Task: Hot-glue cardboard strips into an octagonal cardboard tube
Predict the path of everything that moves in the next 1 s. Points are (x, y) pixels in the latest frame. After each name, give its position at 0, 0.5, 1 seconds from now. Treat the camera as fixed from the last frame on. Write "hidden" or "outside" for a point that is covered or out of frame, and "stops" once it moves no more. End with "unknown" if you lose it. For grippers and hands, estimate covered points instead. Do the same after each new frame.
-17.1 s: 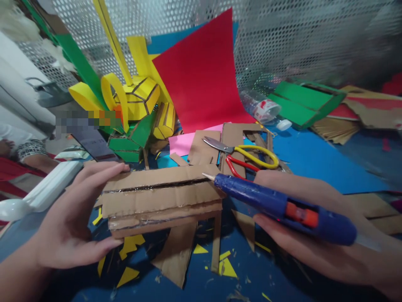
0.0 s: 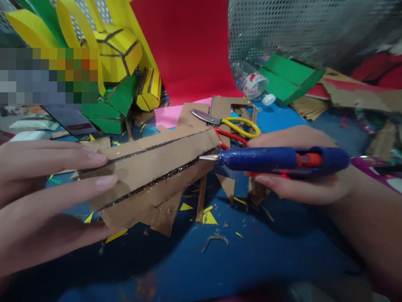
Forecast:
blue hot glue gun: hidden (271, 165) (268, 173)

